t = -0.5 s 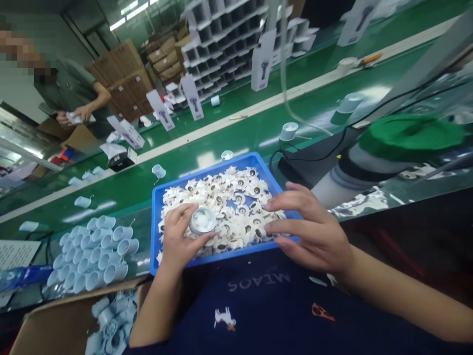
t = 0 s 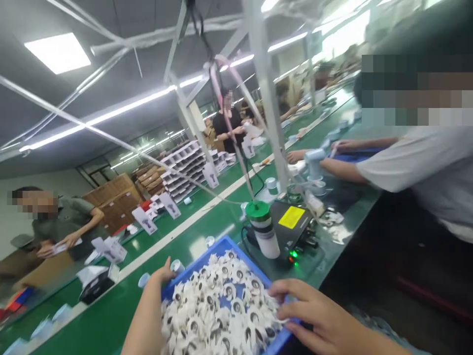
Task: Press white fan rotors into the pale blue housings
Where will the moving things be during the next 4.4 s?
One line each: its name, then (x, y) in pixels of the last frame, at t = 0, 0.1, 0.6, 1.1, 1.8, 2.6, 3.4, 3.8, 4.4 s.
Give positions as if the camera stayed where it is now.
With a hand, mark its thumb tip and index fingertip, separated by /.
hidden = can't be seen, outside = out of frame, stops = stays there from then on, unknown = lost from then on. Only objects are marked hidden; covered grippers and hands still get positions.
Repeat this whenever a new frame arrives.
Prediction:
pale blue housing: (144, 281) (146, 277) (150, 261) outside outside outside outside outside outside
white dispenser bottle with green cap: (263, 229) (263, 229) (273, 235) (251, 248) (192, 281) (239, 256) stops
white fan rotor: hidden hidden hidden hidden hidden hidden (216, 329) (209, 340) outside
left hand: (178, 251)/(174, 254) (173, 254)/(169, 257) (154, 261)/(146, 259) outside/(207, 327) outside/(240, 341) outside outside outside/(196, 340) outside/(188, 329)
right hand: (291, 318)/(280, 322) (317, 307)/(307, 311) (281, 252)/(281, 228) unknown

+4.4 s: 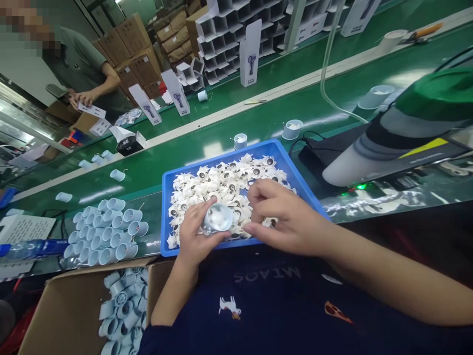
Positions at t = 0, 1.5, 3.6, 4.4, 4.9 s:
pale blue housing: (219, 219) (262, 128) stops
pale blue housing: hidden (76, 179) (172, 207) (163, 221) (221, 210)
white dispenser bottle with green cap: (395, 130) hidden (435, 137) stops
white fan rotor: hidden hidden hidden (219, 184) (255, 194)
left hand: (235, 233)/(221, 200) (153, 189)/(135, 174) (184, 203)/(165, 196) (191, 214)/(175, 193) (234, 221)/(219, 192)

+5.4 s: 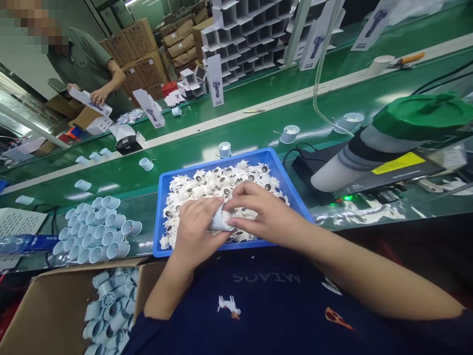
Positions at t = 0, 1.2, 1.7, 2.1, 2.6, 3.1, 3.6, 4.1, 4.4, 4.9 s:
pale blue housing: (220, 217) (202, 148) (216, 151) stops
pale blue housing: (146, 164) (146, 164) (156, 168) (174, 176) (275, 238) (262, 244) (261, 236) (157, 214) (176, 219) (197, 210)
white dispenser bottle with green cap: (373, 146) (373, 146) (373, 146) (393, 165) (451, 83) hidden (368, 111) (397, 153) stops
left hand: (230, 224)/(225, 201) (191, 153)/(188, 152) unknown
right hand: (228, 219)/(224, 211) (339, 240)/(317, 239) (378, 214)/(370, 197) (356, 180)/(382, 155) (466, 140)/(322, 126) unknown

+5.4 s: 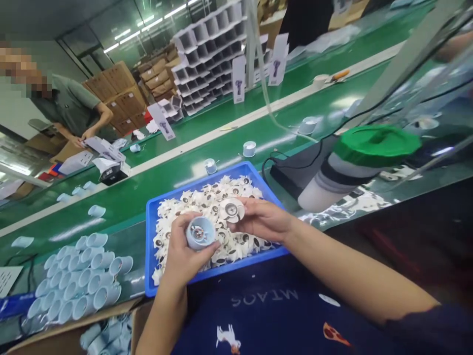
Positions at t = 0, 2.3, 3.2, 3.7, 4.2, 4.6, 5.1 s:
pale blue housing: (200, 233) (207, 174) stops
pale blue housing: (122, 264) (114, 240) (263, 265) (234, 253) (155, 247) (164, 249) (192, 244)
white dispenser bottle with green cap: (347, 170) (343, 166) (317, 169) (332, 155) (343, 166) stops
left hand: (214, 241)/(195, 217) (127, 239)/(114, 236) (291, 272)/(265, 253) (250, 271)/(231, 223) (176, 247)/(150, 233) (182, 253)/(166, 233) (210, 253)/(194, 228)
right hand: (239, 213)/(231, 212) (312, 183)/(330, 161) (314, 211)/(282, 201) (334, 180)/(302, 171) (207, 208)/(201, 210) (194, 208)/(194, 206) (226, 230)/(218, 223)

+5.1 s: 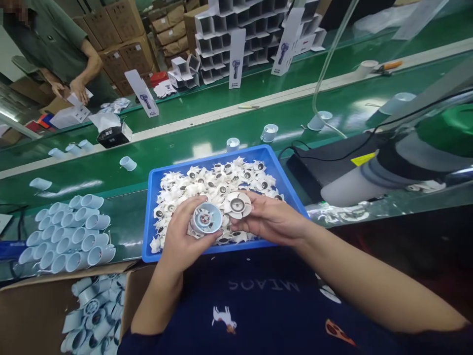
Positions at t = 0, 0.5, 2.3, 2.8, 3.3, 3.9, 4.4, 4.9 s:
pale blue housing: (207, 218) (223, 218) (261, 130) stops
pale blue housing: (128, 164) (128, 164) (143, 152) (270, 237) (243, 214) (228, 210) (229, 217) (258, 237)
white dispenser bottle with green cap: (399, 158) (399, 158) (373, 172) outside (385, 158) (371, 173) (373, 167) hidden
left hand: (218, 230)/(205, 202) (221, 228)/(218, 200) (155, 152)/(141, 143) (292, 259)/(278, 210) (247, 222)/(244, 199) (235, 211)/(230, 197) (236, 218)/(232, 201) (281, 246)/(262, 219)
right hand: (246, 209)/(233, 201) (238, 215)/(233, 205) (346, 181)/(353, 160) unknown

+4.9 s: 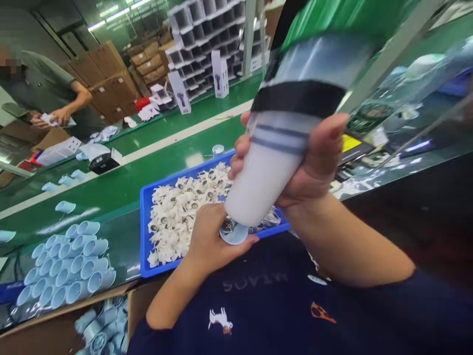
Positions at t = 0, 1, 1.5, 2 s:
pale blue housing: (234, 231) (210, 216) (173, 211) (177, 211)
white dispenser bottle with green cap: (292, 113) (302, 135) (296, 142) (296, 142)
left hand: (256, 236)/(237, 216) (226, 223)/(211, 196) (191, 210)/(173, 198) (194, 209)/(177, 198)
right hand: (335, 117)/(248, 124) (307, 124)/(283, 121) (244, 202)/(233, 190) (258, 187)/(252, 191)

